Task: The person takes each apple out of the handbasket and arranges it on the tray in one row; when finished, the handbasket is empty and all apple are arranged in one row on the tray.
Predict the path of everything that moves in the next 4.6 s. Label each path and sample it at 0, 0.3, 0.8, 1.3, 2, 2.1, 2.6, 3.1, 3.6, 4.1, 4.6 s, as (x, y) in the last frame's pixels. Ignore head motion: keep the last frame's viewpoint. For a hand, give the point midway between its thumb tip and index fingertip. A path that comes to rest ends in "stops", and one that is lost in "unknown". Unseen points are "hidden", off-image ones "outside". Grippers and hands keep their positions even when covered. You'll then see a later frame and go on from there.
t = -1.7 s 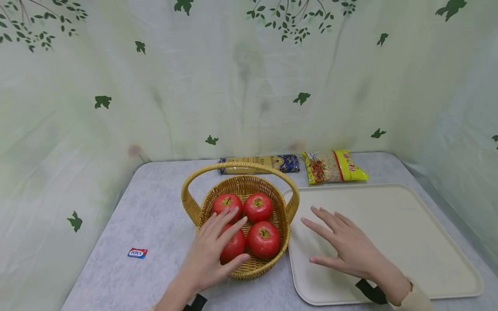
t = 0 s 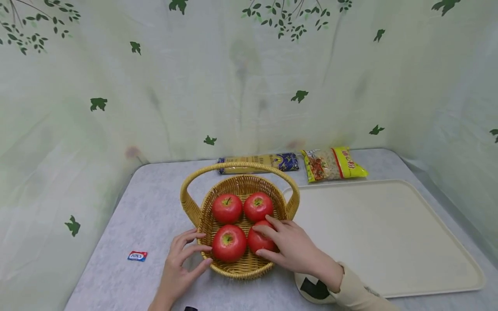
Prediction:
red apple: (263, 239) (262, 240) (261, 239) (260, 238) (267, 234) (271, 235) (299, 233) (320, 222) (320, 221) (317, 224) (315, 223)
right hand: (247, 241) (248, 241) (246, 239) (244, 237) (253, 234) (257, 234) (289, 229) (310, 217) (308, 217) (306, 220) (304, 218)

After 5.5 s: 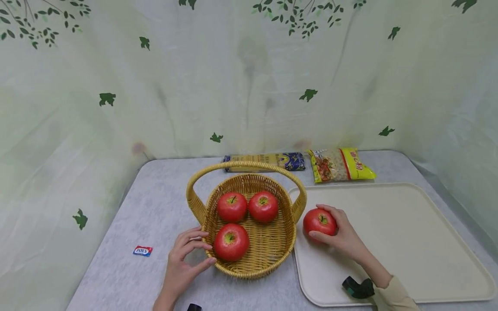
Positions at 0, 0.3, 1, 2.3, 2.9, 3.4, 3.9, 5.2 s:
red apple: (231, 242) (231, 242) (231, 242) (231, 242) (230, 242) (229, 242) (235, 243) (273, 239)
right hand: (307, 218) (306, 217) (312, 218) (226, 238) (221, 241) (217, 240) (222, 241) (262, 234)

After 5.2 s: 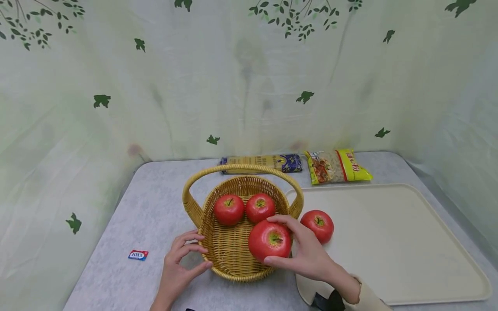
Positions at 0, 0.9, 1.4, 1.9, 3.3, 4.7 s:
red apple: (270, 242) (344, 224) (354, 219) (350, 222) stops
right hand: (260, 237) (338, 218) (348, 211) (342, 214) (345, 210) (240, 215)

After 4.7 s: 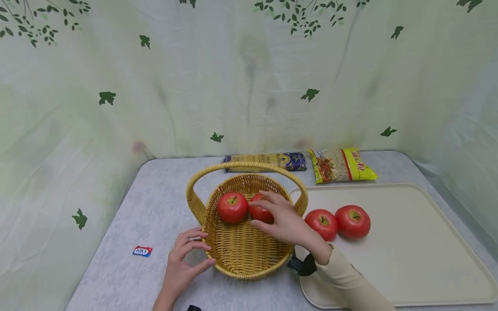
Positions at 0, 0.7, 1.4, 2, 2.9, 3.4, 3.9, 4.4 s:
red apple: (262, 207) (262, 208) (261, 215) (260, 223) (261, 227) (270, 226) (294, 230) (338, 222)
right hand: (244, 213) (246, 211) (244, 216) (244, 224) (245, 226) (257, 226) (286, 231) (331, 219)

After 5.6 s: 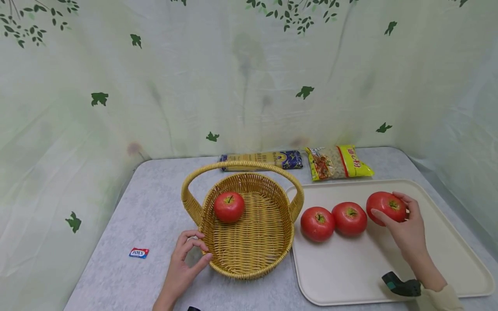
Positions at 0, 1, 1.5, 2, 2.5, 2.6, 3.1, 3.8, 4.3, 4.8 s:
right hand: (379, 201) (374, 206) (371, 206) (371, 205) (382, 203) (378, 204) (335, 211) (259, 226) (223, 212) (215, 203)

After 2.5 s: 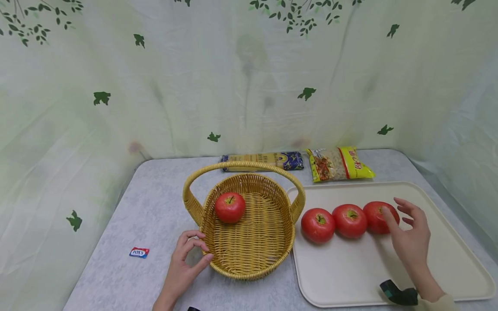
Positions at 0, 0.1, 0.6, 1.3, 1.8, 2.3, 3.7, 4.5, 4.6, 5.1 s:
right hand: (383, 205) (379, 206) (336, 212) (260, 227) (224, 212) (216, 203) (221, 214) (221, 207) (220, 205) (224, 209)

